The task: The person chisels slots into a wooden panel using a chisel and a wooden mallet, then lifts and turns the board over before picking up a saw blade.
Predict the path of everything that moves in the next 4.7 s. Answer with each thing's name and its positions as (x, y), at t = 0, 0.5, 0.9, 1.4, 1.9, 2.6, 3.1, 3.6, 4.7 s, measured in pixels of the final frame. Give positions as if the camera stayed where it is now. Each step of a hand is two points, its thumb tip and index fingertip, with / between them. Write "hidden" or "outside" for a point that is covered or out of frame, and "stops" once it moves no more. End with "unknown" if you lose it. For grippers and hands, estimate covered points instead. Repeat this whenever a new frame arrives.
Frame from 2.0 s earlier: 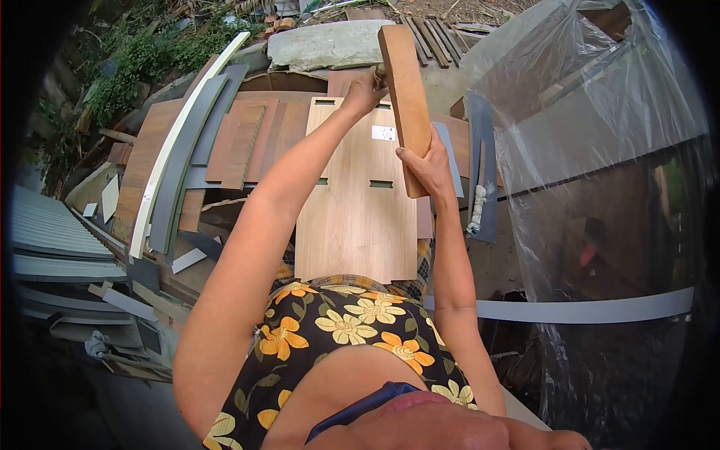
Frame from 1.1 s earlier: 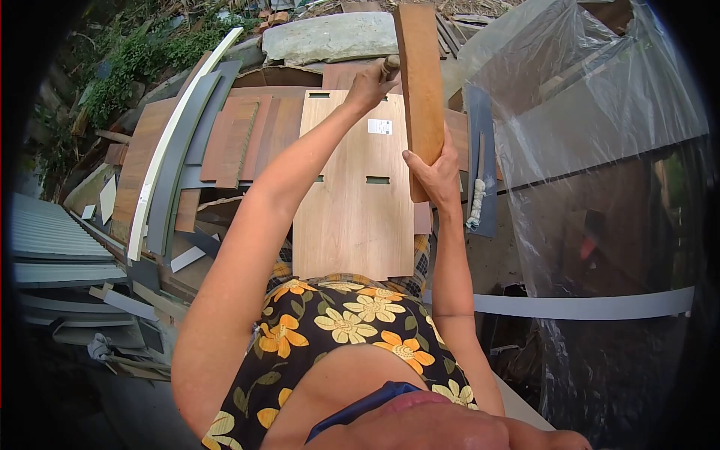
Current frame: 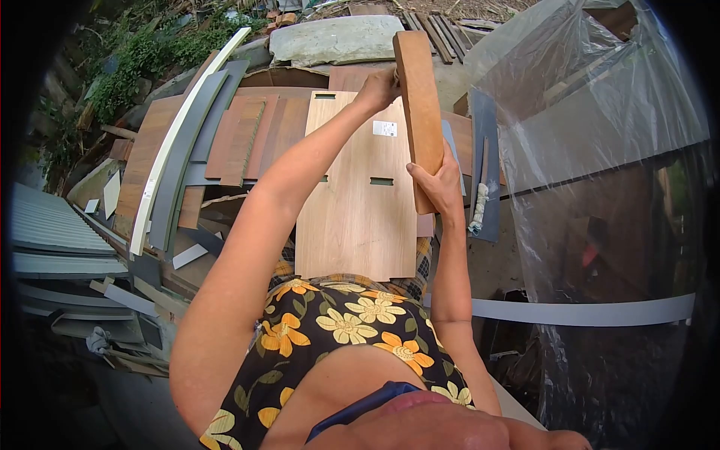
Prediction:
wooden block mallet: (422, 116) (428, 119) (434, 142) (407, 196) (388, 200) (382, 202) (383, 198) (327, 176) (315, 181)
wooden-handled chisel: (395, 79) (399, 80) (376, 64) (262, 118) (234, 180) (280, 167) (305, 140) (304, 143) (294, 148)
left hand: (404, 87)/(398, 76) (408, 93)/(402, 79) (386, 77)/(375, 64) (260, 104)/(257, 106) (225, 169)/(225, 167) (294, 169)/(284, 161) (318, 152)/(302, 139) (318, 157)/(306, 149) (310, 157)/(296, 145)
right hand: (413, 167)/(432, 132) (417, 173)/(438, 138) (417, 194)/(437, 161) (398, 239)/(415, 210) (386, 242)/(402, 212) (384, 243)/(401, 210) (382, 241)/(398, 210) (348, 245)/(363, 189) (340, 248)/(356, 191)

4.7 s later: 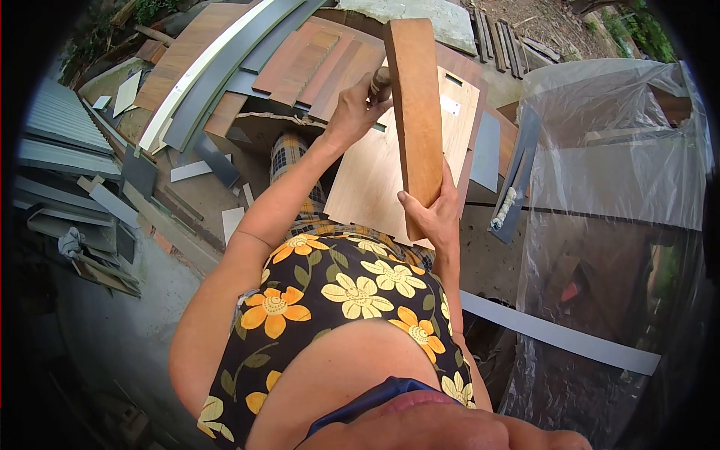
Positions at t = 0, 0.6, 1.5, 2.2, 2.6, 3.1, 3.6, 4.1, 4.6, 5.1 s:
wooden block mallet: (417, 121) (431, 118) (491, 145) (500, 183) (494, 155) (492, 161) stops
wooden-handled chisel: (379, 85) (391, 91) (373, 87) (259, 105) (274, 118) (383, 140) (482, 154) (481, 145) stops
light wooden panel with slots: (388, 146) (388, 146) (388, 146) (388, 146) (388, 146) (388, 146) (388, 146) (388, 146) (410, 144) (406, 144)
left hand: (392, 100)/(382, 83) (402, 107)/(392, 92) (391, 97)/(374, 85) (272, 95)/(263, 90) (272, 99)/(275, 94) (395, 141)/(388, 133) (329, 147)/(323, 137) (334, 175)/(327, 162) (346, 187)/(339, 178) (347, 178)/(344, 181)
right hand: (402, 196)/(432, 148) (411, 202)/(442, 149) (448, 211)/(482, 179) (480, 202)/(494, 197) (475, 177)/(497, 175) (373, 175)/(378, 149) (480, 174)/(485, 163) (473, 162)/(486, 151) (460, 169)/(472, 158) (437, 216)/(453, 211)

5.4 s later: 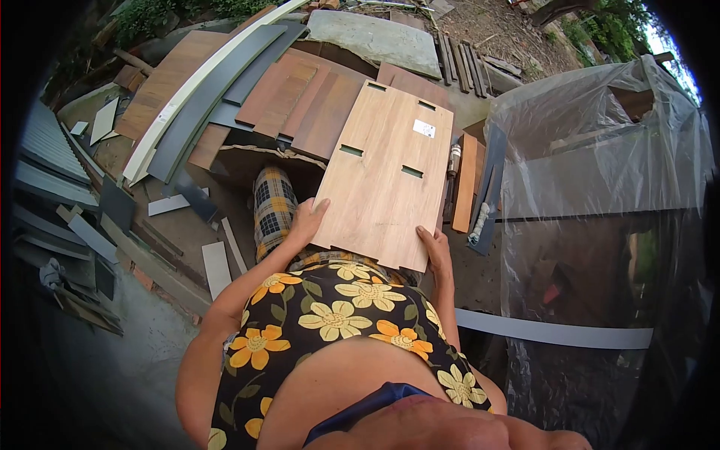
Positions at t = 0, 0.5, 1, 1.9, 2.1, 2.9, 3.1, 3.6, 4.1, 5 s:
light wooden panel with slots: (384, 170) (446, 144) (432, 133) (391, 161) stops
long grey board: (206, 96) (206, 96) (206, 96) (206, 96) (206, 96) (206, 96) (206, 96) (215, 88) (232, 95) (241, 97)
flat metal saw blade: hidden hidden hidden hidden hidden hidden hidden hidden (206, 91) (216, 80)
left hand: (328, 200)/(322, 206) (390, 182)/(399, 190) (398, 187)/(408, 200) (338, 166)/(325, 175) (338, 170)/(324, 177) (228, 156)/(217, 153) (188, 156)/(162, 148) (191, 157)/(163, 146) (221, 163)/(194, 149) (208, 103)/(201, 93)
right hand: (419, 228)/(418, 224) (496, 192)/(493, 163) (443, 140)/(445, 125) (429, 228)/(427, 207) (430, 217)/(425, 207) (418, 203)/(428, 188) (410, 202)/(419, 187) (411, 202)/(416, 190) stops

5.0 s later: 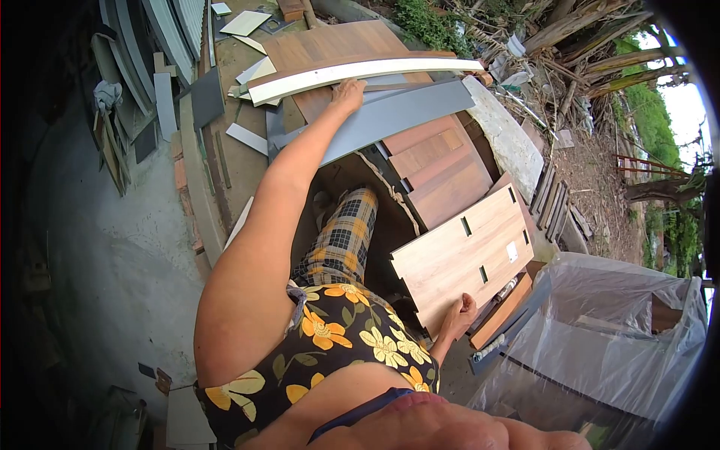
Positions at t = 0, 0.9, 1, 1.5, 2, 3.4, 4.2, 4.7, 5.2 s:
flat metal saw blade: (385, 87) (417, 109) (441, 153) (494, 276) (496, 266) (476, 272) hidden hidden hidden
left hand: (362, 98)/(362, 84) (379, 144)/(385, 150) (410, 195)/(413, 200) (437, 297)/(439, 297) (379, 222)/(390, 220) (408, 180)/(419, 159) (407, 239)/(416, 219) (400, 241)/(409, 224) (395, 242)/(403, 226)
right hand: (460, 302)/(465, 296) (469, 295)/(469, 290) (472, 287)/(473, 282) (475, 278)/(471, 267) (470, 284)/(468, 273) (452, 305)/(458, 300) (480, 331)/(491, 339) (486, 332)/(486, 339) (486, 334)/(487, 341)

